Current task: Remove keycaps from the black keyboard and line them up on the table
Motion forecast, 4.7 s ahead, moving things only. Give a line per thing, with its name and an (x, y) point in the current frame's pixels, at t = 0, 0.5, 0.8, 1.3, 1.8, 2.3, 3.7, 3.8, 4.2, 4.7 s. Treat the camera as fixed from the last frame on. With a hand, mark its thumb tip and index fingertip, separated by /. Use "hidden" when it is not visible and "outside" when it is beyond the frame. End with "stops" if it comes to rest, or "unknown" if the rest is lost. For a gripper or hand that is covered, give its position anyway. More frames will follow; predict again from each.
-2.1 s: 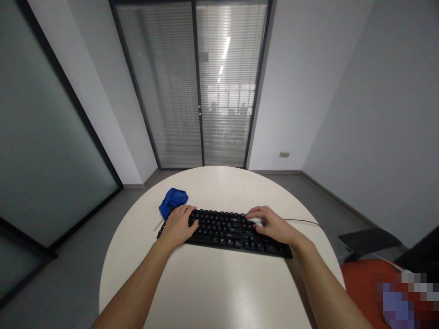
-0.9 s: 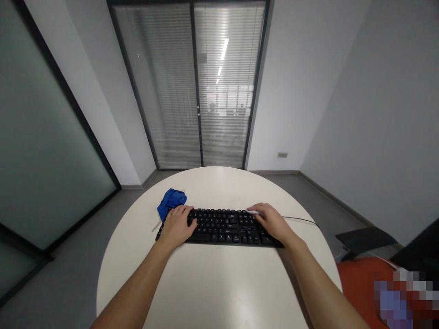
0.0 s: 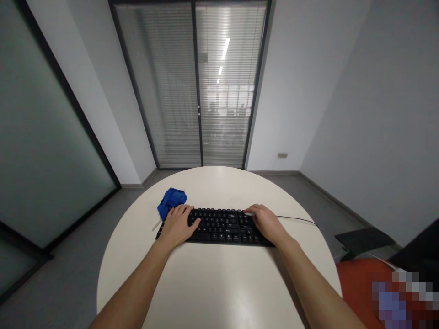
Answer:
crumpled white wipe: (249, 213) (248, 214) (249, 217) (252, 224) (249, 232) (261, 209) (256, 215) (256, 216) (261, 224) (262, 211)
left hand: (198, 218)/(195, 209) (211, 233)/(210, 209) unknown
right hand: (255, 216)/(244, 213) (257, 218)/(245, 213) (256, 221)/(245, 218) (257, 228)/(246, 225) (253, 236)/(241, 237) (264, 212)/(255, 205) (262, 219)/(250, 217) (263, 220)/(250, 218) (263, 227)/(255, 226) (267, 215)/(256, 212)

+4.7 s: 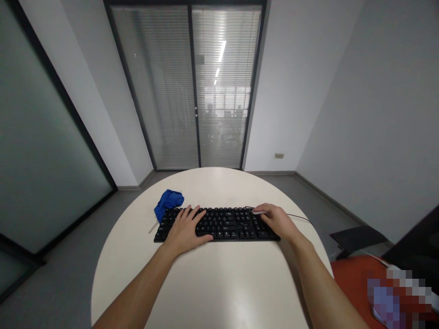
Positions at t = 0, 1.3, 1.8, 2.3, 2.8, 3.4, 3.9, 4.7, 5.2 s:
crumpled white wipe: (259, 212) (260, 217) (265, 228) (268, 213) (274, 228) (266, 229) (266, 234) (265, 219) (270, 227)
right hand: (264, 215)/(253, 213) (268, 222)/(254, 219) (270, 232)/(260, 232) (272, 216)/(263, 211) (282, 233)/(272, 231) (271, 233)/(261, 231) (271, 237)/(260, 236) (270, 223)/(261, 219) (274, 233)/(266, 230)

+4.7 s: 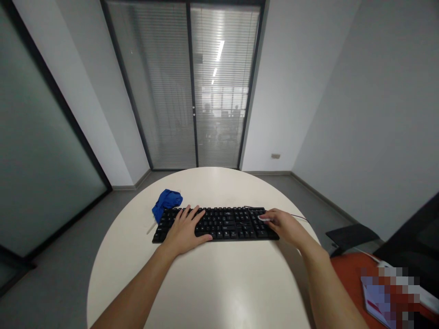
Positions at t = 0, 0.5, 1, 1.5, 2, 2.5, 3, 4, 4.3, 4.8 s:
crumpled white wipe: (264, 218) (268, 226) (268, 230) (262, 228) (257, 221) (246, 211) (243, 209) (236, 210) (235, 212) (237, 217)
right hand: (269, 222)/(260, 218) (272, 231)/(265, 229) (271, 235)/(263, 233) (265, 232)/(255, 229) (263, 225)/(251, 222) (252, 213)/(242, 211) (249, 210)/(239, 207) (239, 213)/(231, 207) (239, 214)/(232, 214) (243, 221)/(233, 220)

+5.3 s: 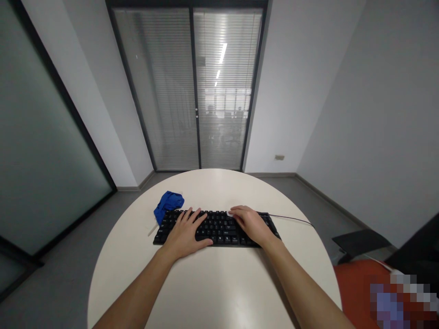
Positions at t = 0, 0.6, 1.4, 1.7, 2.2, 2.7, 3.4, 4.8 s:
black keyboard: (217, 228) (217, 228) (217, 228) (217, 228) (217, 228) (217, 228) (217, 228) (226, 235)
crumpled white wipe: (230, 214) (227, 217) (232, 229) (232, 236) (231, 236) (220, 225) (239, 222) hidden
right hand: (236, 215)/(228, 214) (233, 218)/(224, 218) (235, 232)/(226, 231) (237, 239)/(226, 240) (235, 238)/(225, 239) (226, 226)/(215, 226) (242, 226)/(233, 224) unknown

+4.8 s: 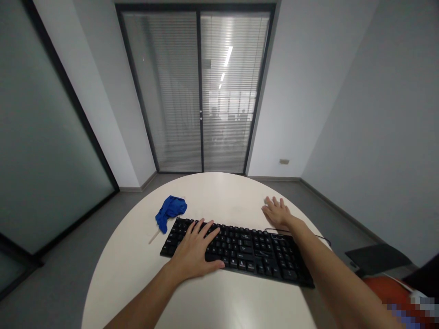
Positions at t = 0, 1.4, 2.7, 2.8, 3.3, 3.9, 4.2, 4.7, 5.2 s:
black keyboard: (235, 250) (234, 250) (234, 250) (236, 250) (242, 250) (255, 250) (256, 250) (258, 252) (264, 260)
blue cloth: (170, 211) (170, 211) (159, 206) (156, 209) (155, 215) stops
black-handled wire keycap puller: hidden hidden (180, 207) (180, 207) (182, 206) (188, 211) (191, 215) (197, 213) (217, 220)
left hand: (222, 267)/(221, 229) (202, 226)/(204, 215) (170, 210)/(171, 208) (174, 209)/(175, 207) (181, 211)/(182, 207) (181, 214)/(186, 205) (185, 222)/(184, 207) (192, 223)/(187, 207) (209, 228)/(205, 209)

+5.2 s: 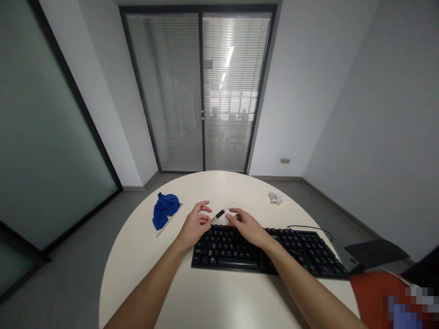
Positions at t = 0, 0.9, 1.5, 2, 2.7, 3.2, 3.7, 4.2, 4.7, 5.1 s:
black-handled wire keycap puller: (220, 214) (239, 223) (217, 223) (212, 212) (212, 214) (210, 215) (211, 214) (214, 212) stops
left hand: (213, 221)/(209, 204) (207, 242)/(211, 224) (211, 220)/(215, 220) (206, 219)/(207, 219) (204, 232)/(206, 226) (203, 229)/(207, 226) (205, 228)/(209, 225) (207, 226)/(211, 224) (209, 220)/(213, 217) (208, 223)/(212, 218)
right hand: (227, 214)/(227, 210) (238, 205)/(237, 219) (215, 225)/(215, 229) (210, 206)/(210, 212) (211, 210)/(209, 216) (208, 213)/(205, 219) (208, 214)/(209, 222) (212, 210)/(210, 217) (211, 211)/(211, 219) (213, 209)/(211, 216)

